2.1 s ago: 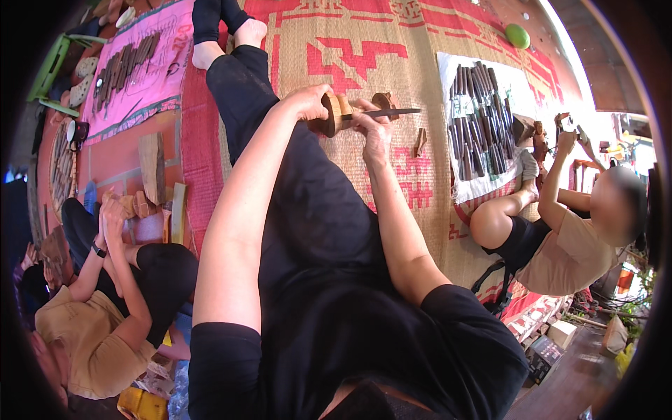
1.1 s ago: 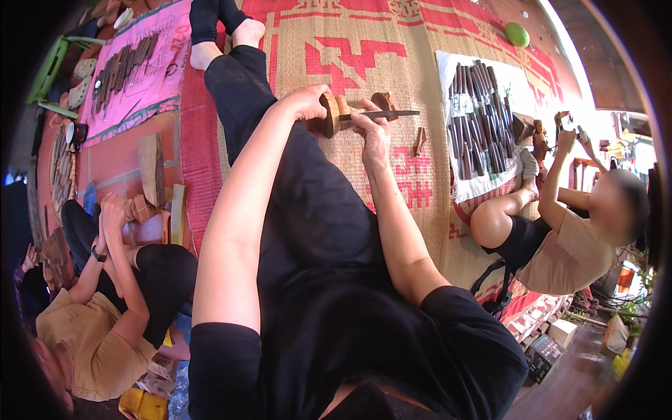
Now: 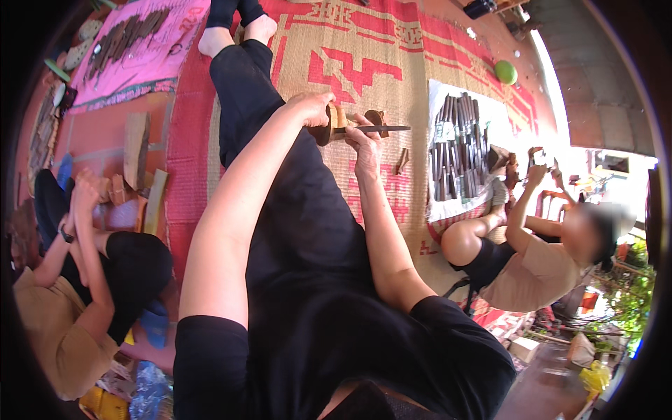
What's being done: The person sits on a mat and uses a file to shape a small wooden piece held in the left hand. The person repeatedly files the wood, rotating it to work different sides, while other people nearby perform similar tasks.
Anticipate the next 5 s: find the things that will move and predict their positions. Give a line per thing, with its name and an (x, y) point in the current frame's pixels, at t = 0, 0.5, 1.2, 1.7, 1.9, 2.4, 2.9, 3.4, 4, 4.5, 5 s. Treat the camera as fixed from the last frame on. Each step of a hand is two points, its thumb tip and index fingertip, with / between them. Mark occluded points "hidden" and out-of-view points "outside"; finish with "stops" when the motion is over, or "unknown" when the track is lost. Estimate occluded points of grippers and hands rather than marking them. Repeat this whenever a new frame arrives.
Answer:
flat dark metal file: (373, 129) (384, 130) (372, 124) (373, 126) (371, 127) (372, 128) (373, 127) (371, 129) (373, 127) (382, 138) (367, 144)
left hand: (322, 123)/(330, 101) (331, 129)/(343, 105) (323, 135)/(334, 98) (319, 135)/(332, 95) (319, 136)/(332, 95) (320, 135)/(333, 98) (317, 134)/(332, 98) (317, 133)/(332, 99) (316, 130)/(333, 99) (318, 131)/(329, 91) (327, 131)/(320, 90)
right hand: (353, 127)/(358, 118) (362, 126)/(369, 116) (350, 122)/(358, 114) (350, 123)/(359, 115) (350, 124)/(360, 114) (348, 125)/(359, 115) (348, 126)/(357, 113) (348, 126)/(358, 114) (349, 127)/(359, 116) (362, 132)/(367, 125) (357, 136)/(355, 134)

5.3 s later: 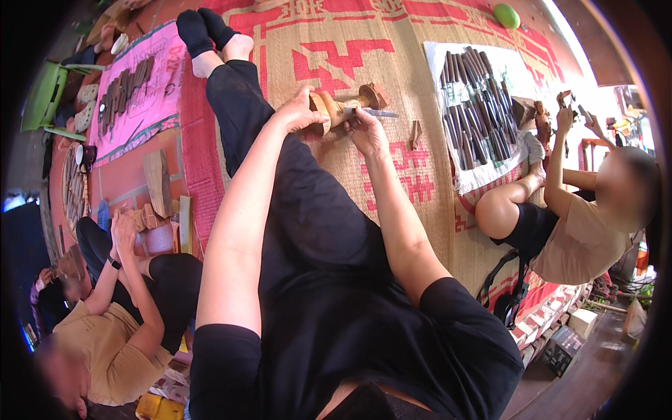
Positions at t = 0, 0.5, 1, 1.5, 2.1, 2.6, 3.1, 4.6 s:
carved wooden piece: (345, 107) (355, 127) (351, 125) stops
flat dark metal file: (372, 112) (380, 125) (391, 126) (364, 115) (373, 113) (368, 110) (373, 105) (373, 106)
left hand: (328, 121)/(312, 89) (334, 124)/(326, 108) (324, 139)/(323, 103) (324, 137)/(324, 111) stops
right hand: (361, 109)/(362, 108) (361, 120)/(364, 121) (365, 129)/(368, 131) (344, 117)/(349, 118) (346, 117)/(348, 122) (346, 114)/(347, 120) (355, 111)/(356, 113) (351, 110)/(352, 116)

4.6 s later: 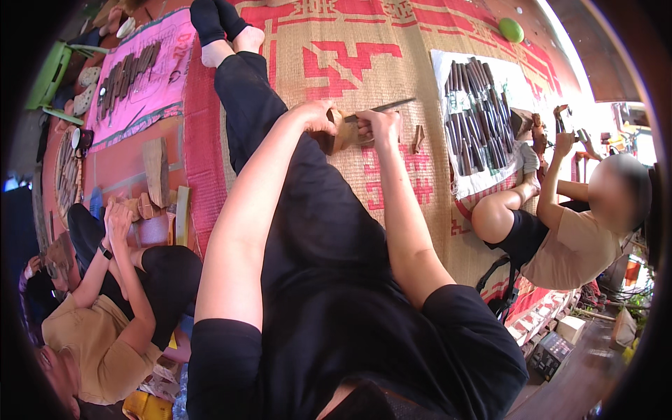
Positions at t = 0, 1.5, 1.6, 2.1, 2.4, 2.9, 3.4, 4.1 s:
flat dark metal file: (380, 108) (371, 97) (374, 100) (375, 96) (375, 99) (373, 97) (377, 103) (377, 102)

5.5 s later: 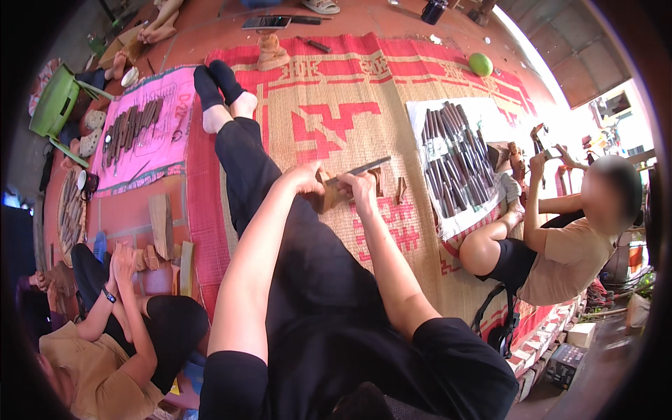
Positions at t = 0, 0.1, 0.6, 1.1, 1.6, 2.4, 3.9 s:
flat dark metal file: (358, 170) (364, 173) (367, 178) (363, 181) (366, 182) (364, 182) (359, 176)
left hand: (323, 196)/(322, 174) (323, 195)/(322, 172) (320, 196)/(321, 173) (315, 185)/(321, 173) stops

